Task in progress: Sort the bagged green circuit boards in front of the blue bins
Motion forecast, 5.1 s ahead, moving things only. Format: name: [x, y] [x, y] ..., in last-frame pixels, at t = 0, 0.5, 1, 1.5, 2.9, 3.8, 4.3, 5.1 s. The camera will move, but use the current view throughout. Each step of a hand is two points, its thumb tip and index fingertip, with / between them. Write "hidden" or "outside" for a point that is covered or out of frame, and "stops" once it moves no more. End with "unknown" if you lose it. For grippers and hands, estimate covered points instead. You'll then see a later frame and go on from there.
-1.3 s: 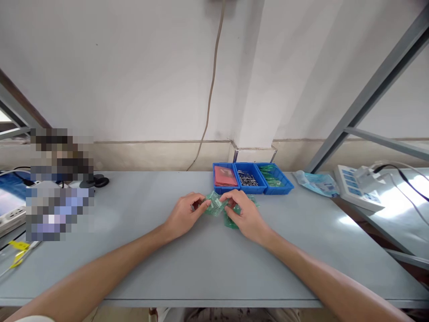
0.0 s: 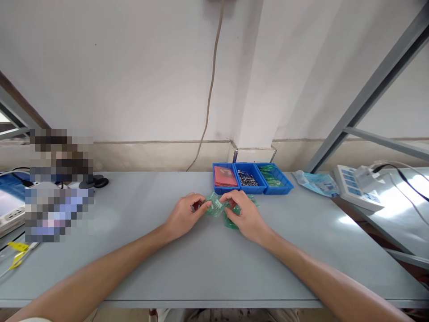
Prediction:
left hand: [210, 203]/[205, 211] [209, 202]/[208, 210] [208, 210]/[215, 194] [208, 210]/[216, 203] [209, 205]/[208, 195] [209, 209]/[221, 197] [211, 202]/[204, 214] [211, 210]/[221, 204]
right hand: [229, 209]/[222, 203] [226, 206]/[222, 203] [226, 198]/[229, 199] [225, 199]/[227, 202] [225, 200]/[227, 209] [226, 199]/[233, 209] [227, 199]/[226, 204] [229, 194]/[231, 202]

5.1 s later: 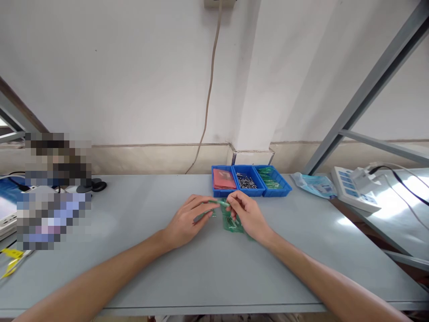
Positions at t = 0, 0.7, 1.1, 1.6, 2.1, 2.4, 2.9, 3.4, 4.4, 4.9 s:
bagged green circuit board: [221, 204] [217, 210] [215, 207] [217, 216] [284, 161] [276, 162] [267, 169] stops
bagged green circuit board: [200, 217] [200, 217] [200, 217] [200, 217] [200, 217] [200, 217] [200, 217] [200, 217] [206, 209] [202, 210]
left hand: [210, 213]/[220, 207] [210, 209]/[214, 208] [210, 207]/[206, 214] [212, 208]/[206, 220] [211, 210]/[215, 209] [210, 212]/[216, 207] [213, 214]/[218, 209] [213, 216]/[218, 209] [211, 214]/[211, 204] [208, 206]/[209, 211]
right hand: [228, 197]/[229, 205] [227, 200]/[227, 211] [231, 199]/[226, 204] [230, 212]/[217, 211] [291, 163]/[286, 154] [279, 162]/[275, 159] [272, 166]/[265, 166] [272, 167]/[266, 166] [218, 213]/[215, 214] [218, 213]/[217, 214]

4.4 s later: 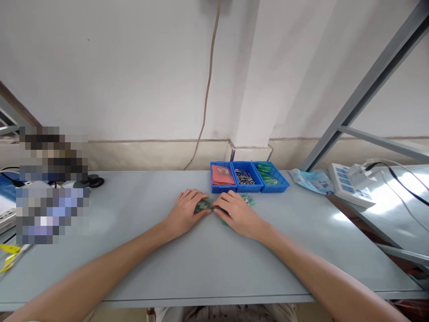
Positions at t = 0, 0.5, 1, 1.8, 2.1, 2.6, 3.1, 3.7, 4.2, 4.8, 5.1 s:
bagged green circuit board: [204, 205] [201, 205] [205, 208] [211, 206] [210, 206] [210, 206] [214, 204] stops
left hand: [209, 209]/[209, 199] [206, 202]/[208, 207] [206, 200]/[208, 209] [204, 200]/[204, 206] [203, 198]/[203, 205] [205, 200]/[206, 207] [207, 207]/[209, 195] [208, 202]/[209, 209] [208, 205]/[211, 195] [204, 207]/[215, 199] [203, 208]/[215, 199]
right hand: [216, 209]/[213, 210] [217, 208]/[216, 210] [216, 208]/[218, 215] [222, 199]/[223, 206] [223, 200]/[217, 199] [221, 205]/[217, 203] [220, 198]/[226, 200] [220, 200]/[218, 200] [220, 198]/[221, 197] [220, 198]/[222, 200] [220, 198]/[221, 201]

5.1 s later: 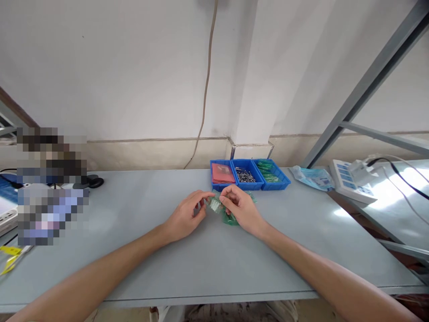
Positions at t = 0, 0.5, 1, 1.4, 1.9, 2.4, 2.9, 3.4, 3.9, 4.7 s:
left hand: [204, 207]/[215, 197] [208, 207]/[214, 200] [209, 202]/[207, 210] [208, 202]/[209, 190] [206, 206]/[213, 194] [206, 203]/[213, 196] [208, 200]/[213, 202] [205, 202]/[211, 194] [207, 199]/[208, 202] [205, 206]/[214, 198]

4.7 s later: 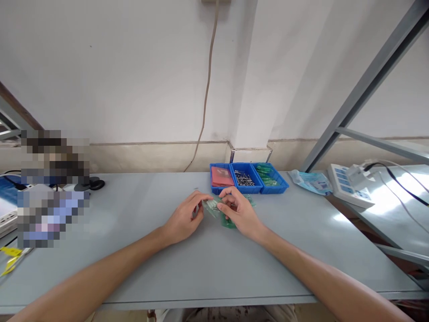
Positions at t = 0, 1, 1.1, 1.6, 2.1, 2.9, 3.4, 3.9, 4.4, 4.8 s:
bagged green circuit board: [212, 207] [217, 206] [219, 206] [216, 196] [213, 209] [212, 204] [214, 199] [215, 203] [213, 204] [214, 206]
left hand: [204, 209]/[213, 201] [213, 218]/[213, 217] [213, 218]/[214, 216] [210, 213]/[216, 205] [205, 208]/[212, 201] [208, 205]/[202, 213] [203, 206]/[211, 195] [204, 209]/[214, 197] [207, 204]/[206, 210] [208, 206]/[209, 207]
right hand: [219, 203]/[221, 201] [223, 197]/[226, 199] [223, 197]/[225, 201] [225, 194]/[225, 204] [220, 201]/[225, 212] [221, 204]/[220, 205] [221, 202]/[222, 202] [221, 199]/[223, 207] [223, 198]/[226, 212] [221, 203]/[223, 202]

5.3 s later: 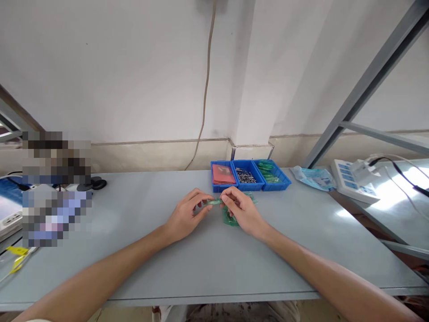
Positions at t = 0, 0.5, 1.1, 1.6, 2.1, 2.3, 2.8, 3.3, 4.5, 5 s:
left hand: [209, 206]/[213, 202] [210, 203]/[203, 214] [206, 207]/[214, 199] [209, 205]/[213, 202] [205, 203]/[210, 194] [205, 207]/[214, 198] [208, 201]/[207, 207] [209, 203]/[210, 191] [210, 204]/[214, 197] [210, 210]/[214, 198]

